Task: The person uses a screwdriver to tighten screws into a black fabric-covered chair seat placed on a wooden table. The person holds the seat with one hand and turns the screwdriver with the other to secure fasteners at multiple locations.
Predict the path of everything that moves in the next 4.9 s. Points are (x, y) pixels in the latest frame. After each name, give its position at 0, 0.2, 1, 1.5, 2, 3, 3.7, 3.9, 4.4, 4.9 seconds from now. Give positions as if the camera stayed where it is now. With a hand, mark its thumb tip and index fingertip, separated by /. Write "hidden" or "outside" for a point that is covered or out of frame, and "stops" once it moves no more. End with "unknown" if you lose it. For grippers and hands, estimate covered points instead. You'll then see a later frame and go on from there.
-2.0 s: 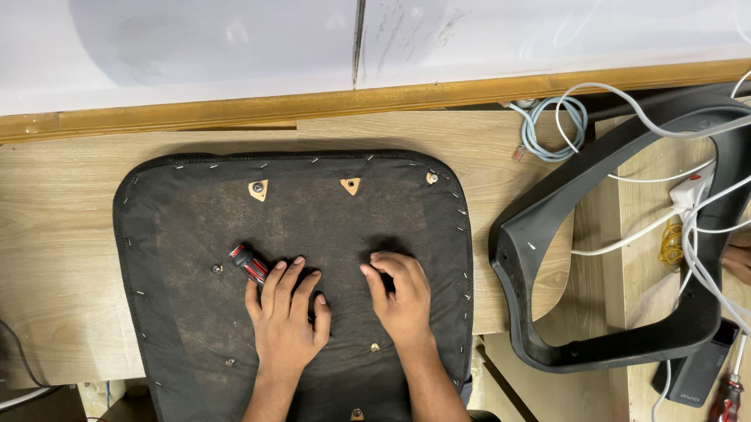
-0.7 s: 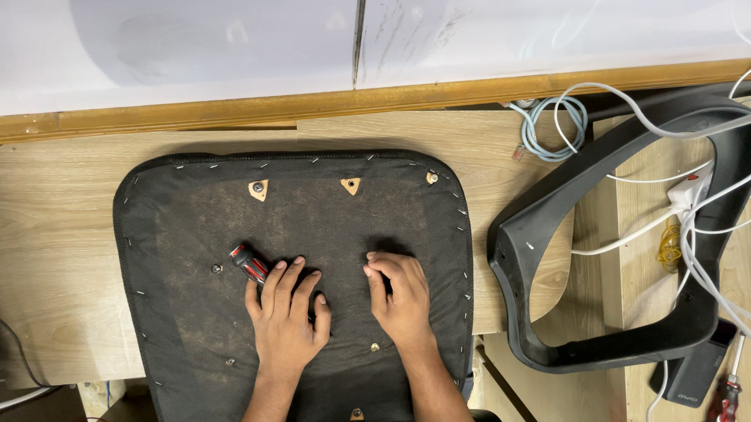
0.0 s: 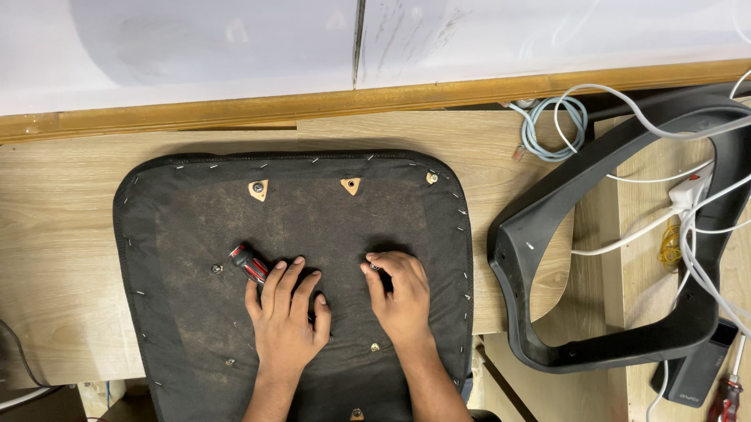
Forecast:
red and black screwdriver: (258, 270) (258, 270) (261, 273) (272, 280) (292, 279) (408, 280) (381, 315) (369, 324) (362, 325) (360, 337)
black bolt: (373, 265) (367, 267) (343, 277) hidden hidden hidden (328, 306) (330, 318) stops
left hand: (320, 296)/(314, 276) (321, 296)/(315, 276) (312, 300)/(313, 285) (286, 311)/(293, 301) (282, 316)/(288, 306) (329, 307)/(323, 296) (315, 324)/(318, 313) (308, 326)/(320, 312) (343, 324)/(340, 315) (347, 324)/(339, 319)
right hand: (365, 264)/(375, 259) (368, 268)/(372, 266) (343, 291)/(350, 279) (295, 335)/(310, 305) (305, 306)/(320, 306) (368, 303)/(364, 298) (348, 308)/(350, 296) (339, 309)/(341, 298) stops

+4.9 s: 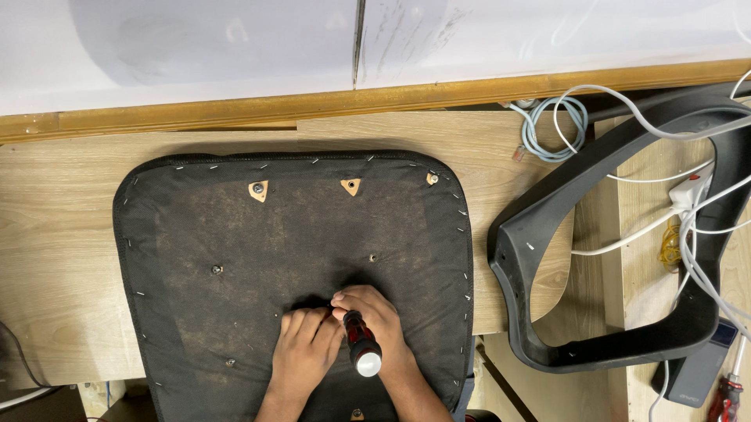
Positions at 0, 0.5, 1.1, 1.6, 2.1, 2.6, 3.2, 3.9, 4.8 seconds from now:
red and black screwdriver: (359, 336) (363, 332) (295, 273) (268, 306) (268, 305) (270, 299) (273, 282) stops
black bolt: hidden hidden (326, 329) (321, 325) (321, 307) (373, 263) stops
left hand: (346, 324)/(338, 319) (346, 326)/(337, 320) (331, 336)/(327, 333) (330, 323)/(319, 315) (321, 317)/(315, 303) (342, 312)/(338, 296) (348, 302)/(342, 290) stops
right hand: (335, 313)/(338, 302) (335, 314)/(339, 304) (321, 302)/(330, 282) (320, 316)/(315, 303) (338, 309)/(327, 302) (372, 270)/(375, 260) (373, 258)/(373, 250) (371, 263)/(373, 257) (367, 269)/(371, 255)

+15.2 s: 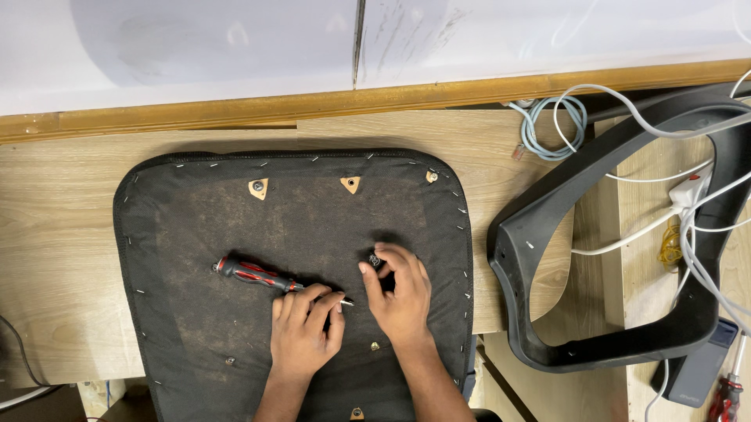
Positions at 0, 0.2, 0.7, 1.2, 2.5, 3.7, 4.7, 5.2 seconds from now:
red and black screwdriver: (272, 279) (273, 277) (264, 275) (245, 265) stops
black bolt: (375, 260) (372, 261) (372, 262) (361, 255) stops
left hand: (338, 303)/(337, 293) (336, 301)/(337, 291) (332, 295)/(326, 281) (314, 285)/(308, 273) stops
right hand: (363, 264)/(379, 252) (368, 265)/(377, 257) (376, 268)/(370, 255) (359, 258)/(359, 251) (362, 258)/(371, 247) stops

